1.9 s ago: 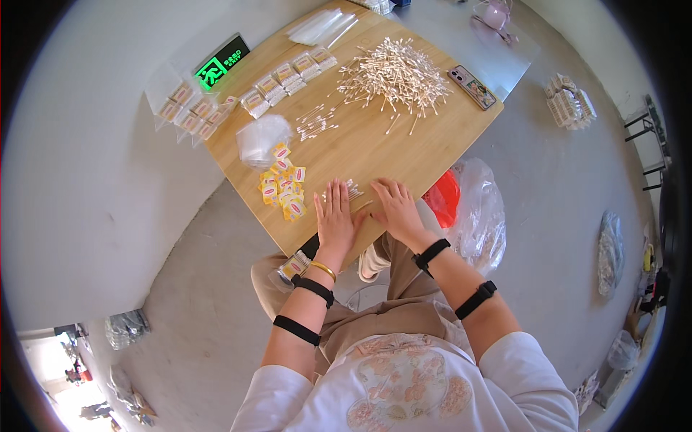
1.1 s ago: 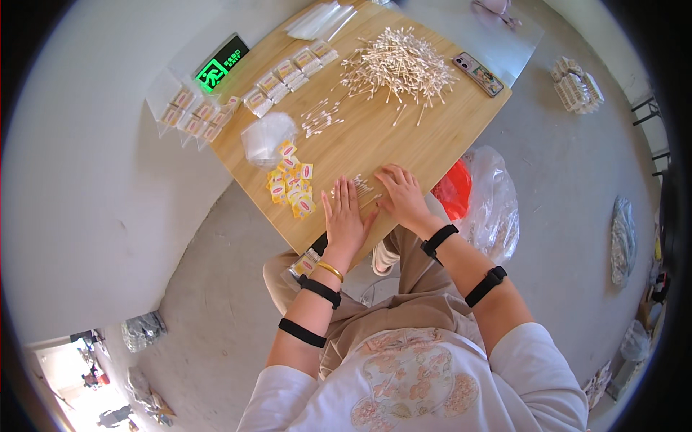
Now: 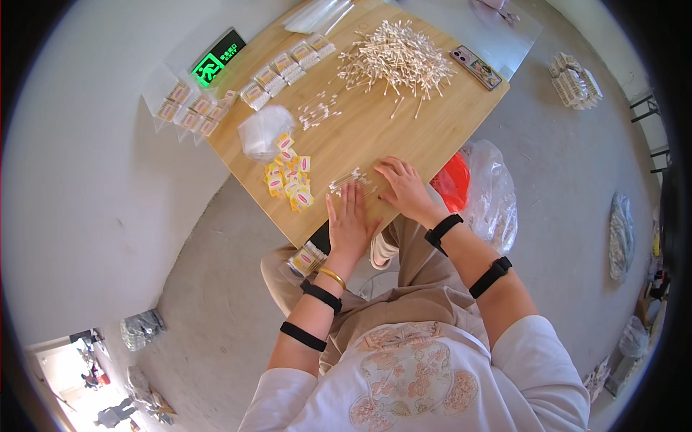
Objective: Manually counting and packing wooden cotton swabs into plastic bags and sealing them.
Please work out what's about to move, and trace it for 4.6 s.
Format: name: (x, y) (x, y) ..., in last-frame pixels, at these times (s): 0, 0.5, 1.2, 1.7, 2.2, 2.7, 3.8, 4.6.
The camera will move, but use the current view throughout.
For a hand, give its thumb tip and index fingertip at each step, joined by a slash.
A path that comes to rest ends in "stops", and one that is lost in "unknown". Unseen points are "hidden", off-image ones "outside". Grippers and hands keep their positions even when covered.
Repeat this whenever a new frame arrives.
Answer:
single cotton swab: hidden hidden (361, 198) (447, 194) hidden hidden hidden hidden
single cotton swab: hidden hidden hidden hidden hidden hidden (364, 200) (382, 219)
left hand: (380, 220)/(357, 186) (378, 219)/(356, 187) (358, 215)/(355, 216) (370, 218)/(361, 205) (363, 191)/(345, 158) (341, 168)/(338, 169) (359, 211)/(352, 207) (372, 230)/(370, 221)
right hand: (383, 196)/(378, 168) (373, 183)/(373, 179) (377, 209)/(379, 204) (454, 198)/(455, 193) (437, 175)/(438, 163) (415, 186)/(415, 180) (382, 198)/(381, 194) (396, 214)/(396, 212)

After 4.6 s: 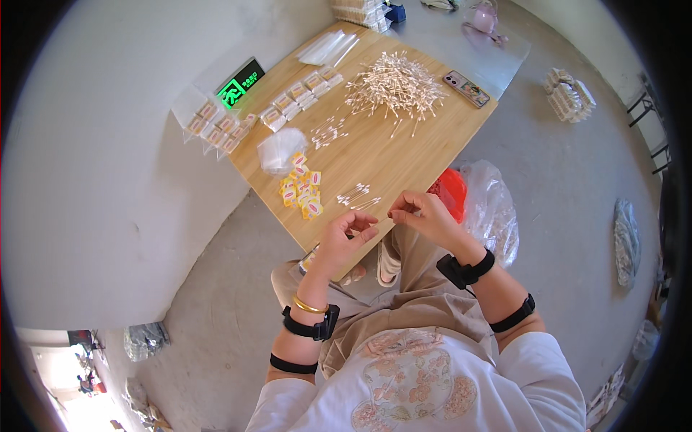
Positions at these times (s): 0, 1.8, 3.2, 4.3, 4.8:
left hand: (374, 229)/(372, 222) (368, 216)/(346, 192) (366, 217)/(336, 195) unknown
right hand: (395, 214)/(394, 213) (382, 182)/(379, 182) (366, 209)/(355, 175) (363, 212)/(354, 184) (359, 213)/(352, 184)

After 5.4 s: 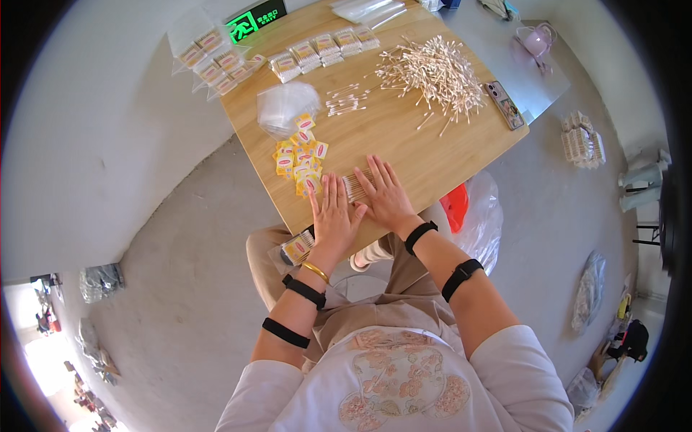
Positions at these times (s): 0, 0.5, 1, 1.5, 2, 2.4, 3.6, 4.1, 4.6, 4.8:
left hand: (364, 206)/(336, 177) (334, 190)/(333, 184) (341, 187)/(337, 183) (343, 190)/(336, 183) (343, 194)/(337, 182) (343, 197)/(337, 180) (348, 204)/(344, 200) (343, 212)/(339, 212) (362, 247)/(358, 245) (371, 252)/(366, 250)

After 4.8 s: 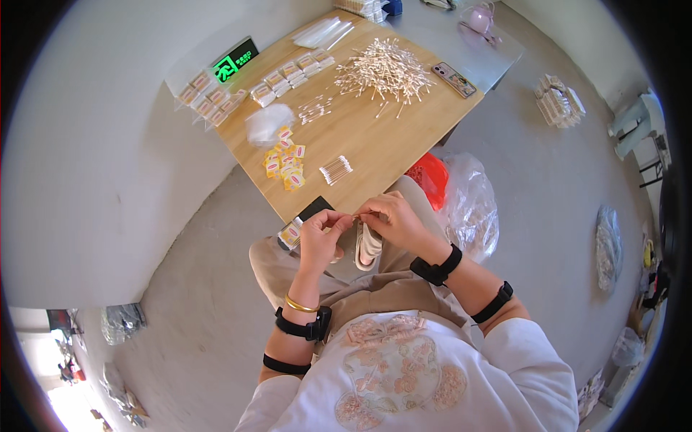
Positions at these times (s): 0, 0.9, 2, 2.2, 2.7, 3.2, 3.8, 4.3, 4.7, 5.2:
single cotton swab: (356, 216) (357, 215) (363, 202) (355, 189) (346, 181) (344, 180) hidden hidden hidden hidden
left hand: (350, 221)/(347, 221) (351, 218)/(348, 219) (360, 252)/(346, 235) (360, 253)/(347, 238) (354, 240)/(344, 231) (363, 236)/(353, 235) stops
right hand: (364, 219)/(361, 216) (371, 215)/(368, 218) (367, 200)/(367, 198) (359, 187)/(359, 186) (349, 182)/(348, 178) (344, 179)/(342, 179) (344, 174)/(341, 175) (342, 168)/(339, 171) (342, 167)/(339, 170) (343, 178)/(331, 153)

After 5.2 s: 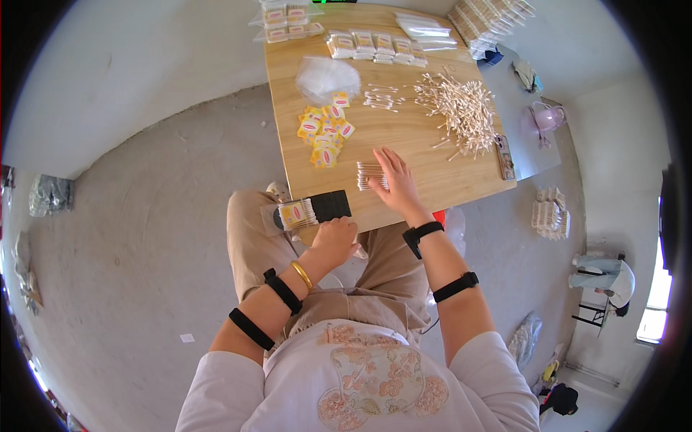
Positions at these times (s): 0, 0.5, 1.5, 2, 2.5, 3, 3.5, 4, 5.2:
small bunch of cotton swabs: (372, 176) (371, 175) (322, 206) (313, 207) (324, 206) (319, 207) (310, 208) hidden hidden
left hand: (357, 247)/(349, 237) (320, 213)/(314, 210) (272, 190)/(279, 198) (265, 190)/(281, 195) (264, 194)/(271, 209) (278, 196)/(281, 201) (278, 195)/(285, 199) (281, 185)/(276, 177) (392, 180)/(386, 150)
right hand: (371, 180)/(377, 151) (363, 189)/(376, 157) (325, 215)/(328, 184) (314, 216)/(311, 189) (322, 223)/(335, 186) (317, 224)/(330, 187) (309, 225)/(319, 189) (376, 175)/(380, 162) (376, 123)/(379, 105)

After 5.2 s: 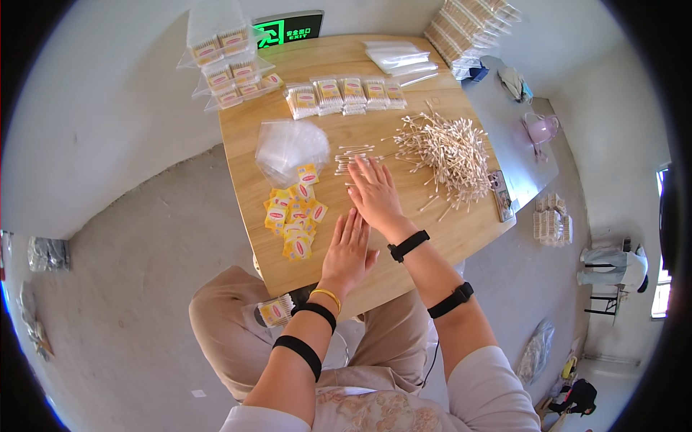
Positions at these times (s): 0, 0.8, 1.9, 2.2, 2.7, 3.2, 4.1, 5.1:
small bunch of cotton swabs: (354, 161) (351, 162) (353, 164) (351, 164) (351, 164) (352, 165) (352, 177) (370, 255)
right hand: (351, 189)/(351, 165) (362, 176)/(355, 171) (371, 163)/(362, 160) (368, 163)/(360, 160) (366, 158)/(357, 156) (365, 156)/(356, 154) (349, 194)/(356, 160) (385, 267)/(391, 239)

